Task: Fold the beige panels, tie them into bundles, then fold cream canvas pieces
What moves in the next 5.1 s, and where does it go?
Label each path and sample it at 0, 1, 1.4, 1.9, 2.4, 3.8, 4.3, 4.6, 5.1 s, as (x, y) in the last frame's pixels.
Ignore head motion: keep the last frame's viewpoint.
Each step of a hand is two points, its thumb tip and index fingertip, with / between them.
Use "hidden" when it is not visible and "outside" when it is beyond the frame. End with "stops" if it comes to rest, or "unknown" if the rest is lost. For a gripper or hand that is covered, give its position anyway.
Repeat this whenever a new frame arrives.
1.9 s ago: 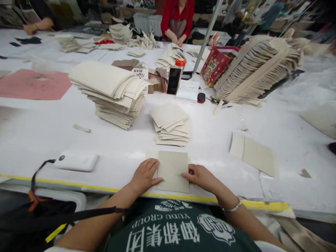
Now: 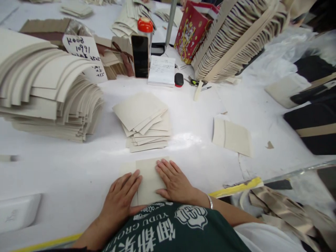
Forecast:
rectangular cream canvas panel: (131, 172) (169, 197) (248, 132) (242, 138) (236, 144) stops
small square beige panel: (151, 181) (188, 207) (256, 134) (250, 139) (245, 144) stops
rectangular cream canvas panel: (16, 52) (16, 52) (16, 52) (16, 52) (16, 52) (14, 78) (19, 77) outside outside
left hand: (145, 205)/(141, 179) (156, 182)/(143, 177) (120, 177)/(112, 162) unknown
right hand: (158, 192)/(155, 168) (184, 184)/(179, 164) (275, 138)/(263, 135) unknown

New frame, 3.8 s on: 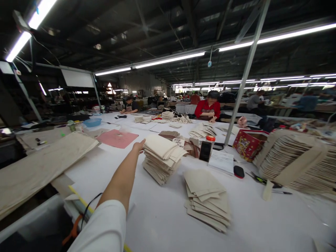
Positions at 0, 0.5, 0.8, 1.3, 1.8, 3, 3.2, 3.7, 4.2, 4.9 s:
rectangular cream canvas panel: (159, 145) (160, 145) (161, 138) (165, 207) (170, 149) (192, 227) (202, 249) stops
small square beige panel: (202, 182) (202, 182) (202, 182) (202, 182) (202, 182) (202, 182) (202, 182) (202, 182) (209, 176) (220, 204)
left hand: (145, 141)/(144, 143) (145, 137)/(145, 139) (153, 126)/(149, 125) (184, 195)/(196, 187) (162, 142)/(163, 134) (193, 238)/(196, 238) outside (194, 190)/(195, 183) (195, 172)/(197, 173) (203, 205)/(200, 209)

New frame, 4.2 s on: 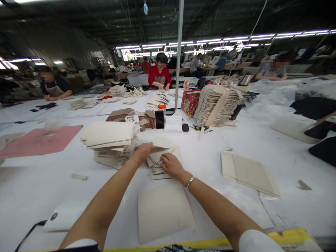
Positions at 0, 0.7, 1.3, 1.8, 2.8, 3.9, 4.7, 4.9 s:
small square beige panel: (162, 145) (172, 166) (186, 197) (178, 208) (175, 207) (175, 206) (175, 203) (176, 202)
left hand: (150, 148)/(152, 147) (157, 176)/(157, 179) (161, 237)/(163, 220) (154, 246)/(159, 239) (154, 247)/(159, 239) (157, 246)/(162, 237) (166, 238)/(169, 232) (166, 238)/(170, 231)
right hand: (161, 164)/(160, 159) (177, 171)/(174, 167) (193, 203)/(188, 196) (183, 213)/(181, 207) (179, 213)/(179, 207) (179, 212)/(179, 205) (181, 207)/(181, 206) (186, 208)/(189, 208)

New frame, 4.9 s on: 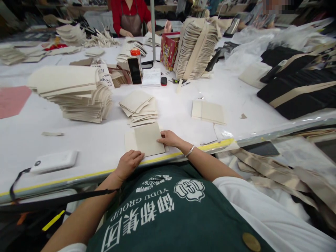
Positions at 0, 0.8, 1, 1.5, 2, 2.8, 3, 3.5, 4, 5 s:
rectangular cream canvas panel: (132, 141) (132, 141) (132, 141) (132, 141) (129, 138) (129, 136) (131, 134) (131, 135) (131, 135) (138, 151)
small square beige panel: (150, 139) (148, 138) (148, 137) (147, 137) (147, 141) (147, 142) (148, 141) (148, 140) (141, 138) (150, 143)
left hand: (141, 159)/(144, 156) (156, 154)/(158, 151) (157, 153)/(157, 151) (158, 153)/(156, 154) (141, 154)/(136, 143) (140, 155)/(137, 141) (139, 153)/(137, 140) (139, 151)/(138, 140) (137, 147)/(137, 140) (138, 139)/(140, 138)
right hand: (158, 141)/(160, 141) (158, 142)/(160, 141) (158, 141)/(160, 140) (156, 140)/(159, 140) (156, 138)/(160, 142) (158, 134)/(162, 139) (158, 134)/(162, 139) (159, 136)/(162, 139) (141, 147)/(141, 132) (158, 127)/(159, 131)

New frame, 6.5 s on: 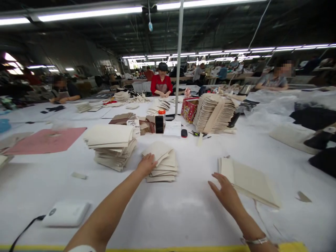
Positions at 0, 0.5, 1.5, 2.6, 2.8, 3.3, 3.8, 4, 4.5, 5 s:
rectangular cream canvas panel: (108, 135) (111, 136) (162, 216) (150, 207) stops
small square beige panel: (159, 152) (159, 152) (159, 152) (156, 151) (156, 137) (191, 177) (219, 196) (201, 197) (172, 207) (171, 208)
left hand: (157, 162)/(156, 157) (125, 143)/(123, 136) (171, 228)/(171, 213) (148, 143)/(149, 144) (146, 139)/(146, 139) (154, 201)/(154, 187) (155, 231)/(158, 217) (146, 246)/(152, 237) (146, 250)/(154, 239) (148, 250)/(154, 239)
right hand: (211, 182)/(212, 176) (192, 192)/(191, 186) (185, 199)/(186, 192) (156, 166)/(159, 157) (159, 160)/(159, 157) (195, 189)/(191, 182) (218, 212)/(216, 205) (205, 214)/(200, 202) (174, 219)/(173, 211) (173, 220)/(172, 213)

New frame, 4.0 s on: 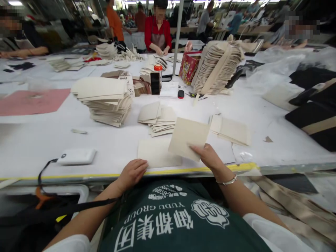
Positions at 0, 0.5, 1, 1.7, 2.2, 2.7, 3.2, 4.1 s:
small square beige panel: (188, 139) (164, 148) stops
left hand: (145, 170)/(149, 166) (145, 173)/(151, 167) (146, 173)/(151, 168) (146, 173)/(150, 167) (146, 173)/(150, 167) (146, 173)/(150, 167) (148, 172)/(151, 167) (156, 165)/(152, 167)
right hand: (191, 146)/(187, 142) (166, 153)/(165, 151) (165, 154)/(164, 152) (165, 155)/(165, 151) (166, 155)/(165, 151) (165, 155)/(165, 151) (165, 155)/(165, 151) (173, 150)/(176, 152)

